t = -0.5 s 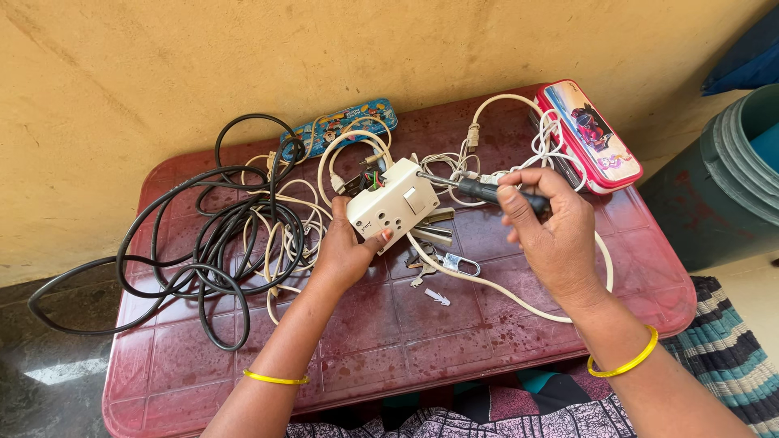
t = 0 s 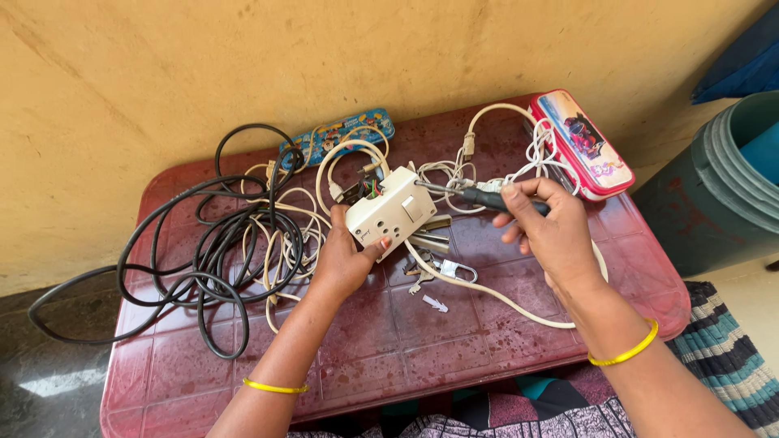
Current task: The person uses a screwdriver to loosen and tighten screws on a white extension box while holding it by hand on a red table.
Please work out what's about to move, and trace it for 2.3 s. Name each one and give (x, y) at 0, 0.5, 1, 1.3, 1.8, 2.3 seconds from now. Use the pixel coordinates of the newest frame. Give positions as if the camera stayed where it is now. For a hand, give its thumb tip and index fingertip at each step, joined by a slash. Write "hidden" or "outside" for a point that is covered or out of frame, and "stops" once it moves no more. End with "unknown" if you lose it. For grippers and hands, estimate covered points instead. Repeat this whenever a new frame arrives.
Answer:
right hand: (502, 194)/(504, 197) (499, 196)/(507, 218) (492, 205)/(498, 196) (497, 209)/(504, 190) (493, 206)/(495, 204) (483, 214)/(484, 190)

